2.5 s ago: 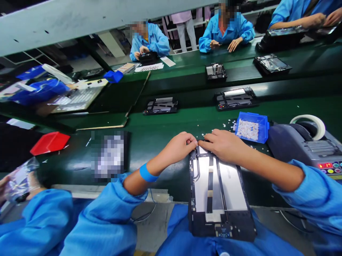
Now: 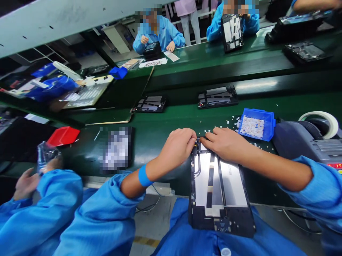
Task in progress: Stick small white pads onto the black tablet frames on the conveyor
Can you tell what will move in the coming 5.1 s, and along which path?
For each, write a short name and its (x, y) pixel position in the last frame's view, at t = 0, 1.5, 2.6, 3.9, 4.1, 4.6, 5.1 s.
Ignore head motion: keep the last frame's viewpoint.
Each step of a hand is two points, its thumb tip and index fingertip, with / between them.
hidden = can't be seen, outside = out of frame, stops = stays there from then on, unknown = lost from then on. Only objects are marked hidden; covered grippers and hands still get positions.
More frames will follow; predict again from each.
black tablet frame with silver panels: (219, 186) (219, 186) (219, 186) (219, 186) (218, 184) (203, 164) (112, 150)
left hand: (193, 139)/(195, 141) (196, 137)/(197, 142) (196, 139)/(199, 138) (185, 151)/(198, 146) (184, 152)/(192, 144) (174, 173)/(171, 148) unknown
right hand: (210, 144)/(205, 143) (211, 144)/(204, 141) (211, 144)/(206, 142) (211, 144)/(203, 141) (217, 140)/(211, 138) (226, 187)/(222, 158) (239, 171)/(233, 157)

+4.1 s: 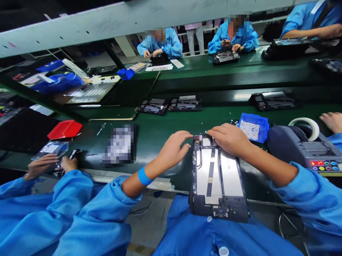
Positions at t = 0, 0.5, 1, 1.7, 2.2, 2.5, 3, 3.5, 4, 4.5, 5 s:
black tablet frame with silver panels: (217, 176) (204, 159) (117, 144) stops
left hand: (187, 147)/(195, 140) (178, 163)/(176, 142) unknown
right hand: (218, 137)/(211, 135) (224, 176)/(222, 151) (236, 165)/(231, 154) (204, 140)/(199, 139) (200, 143)/(197, 142) (202, 142)/(198, 141) (203, 143)/(198, 140) (202, 143)/(197, 140) (202, 143)/(199, 144) (247, 129)/(247, 133) (199, 143)/(200, 147)

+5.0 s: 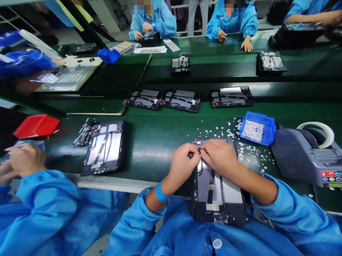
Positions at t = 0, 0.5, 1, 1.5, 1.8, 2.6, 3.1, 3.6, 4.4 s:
left hand: (196, 153)/(197, 155) (196, 154)/(197, 155) (188, 146)/(192, 145) (192, 150)/(197, 144) (191, 149)/(197, 144) (199, 144)/(198, 138) (199, 139)/(196, 134) (231, 158)/(229, 153) (199, 149)/(199, 151)
right hand: (202, 149)/(202, 152) (210, 145)/(208, 148) (218, 142)/(217, 146) (204, 140)/(207, 148) (204, 141)/(206, 146) (307, 168)/(302, 163) (327, 183)/(326, 189) (233, 154)/(228, 158) (214, 145)/(206, 142)

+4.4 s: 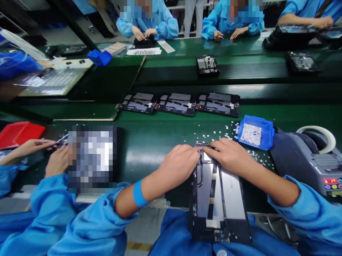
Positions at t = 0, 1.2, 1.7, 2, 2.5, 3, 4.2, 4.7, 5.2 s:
black tablet frame with silver panels: (218, 193) (218, 193) (218, 193) (218, 193) (218, 193) (218, 193) hidden (84, 159) (84, 159)
black tablet frame with silver panels: (217, 104) (217, 104) (217, 104) (217, 104) (217, 104) (217, 104) (220, 104) (178, 102) (178, 101)
left hand: (197, 158)/(197, 159) (201, 147)/(201, 152) (201, 147)/(200, 151) (201, 147)/(201, 151) (200, 148)/(199, 148) (202, 150)/(202, 145) unknown
right hand: (213, 153)/(205, 149) (213, 153)/(206, 150) (213, 153)/(206, 149) (213, 153)/(206, 150) (213, 153)/(207, 150) (213, 152)/(207, 150) (247, 83)/(239, 87) (193, 92)/(193, 95) unknown

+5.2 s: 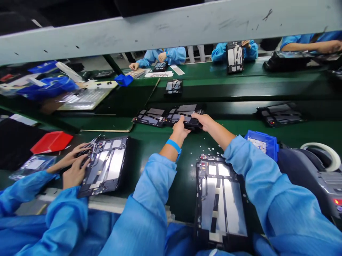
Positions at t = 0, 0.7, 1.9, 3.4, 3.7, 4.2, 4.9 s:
black tablet frame with silver panels: (185, 116) (228, 219) (228, 223) stops
left hand: (186, 115)/(185, 118) (204, 214)/(204, 182) (202, 175)/(205, 173) (201, 176)/(198, 176) (201, 179)/(202, 179) stops

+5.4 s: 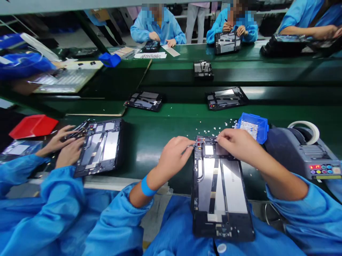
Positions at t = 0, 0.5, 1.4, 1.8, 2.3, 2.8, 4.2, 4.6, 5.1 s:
left hand: (191, 148)/(196, 145) (193, 151)/(200, 146) (183, 145)/(194, 143) (191, 149)/(198, 145) (193, 151)/(192, 152) (190, 155)/(199, 150) (201, 142)/(199, 145) (196, 155)/(195, 157) (199, 146)/(199, 150)
right hand: (221, 139)/(219, 144) (206, 143)/(210, 150) (209, 150)/(201, 146) (210, 152)/(201, 146) (209, 154)/(201, 150) (273, 163)/(265, 155) (222, 146)/(215, 145) (212, 147)/(203, 144) (212, 148)/(206, 145)

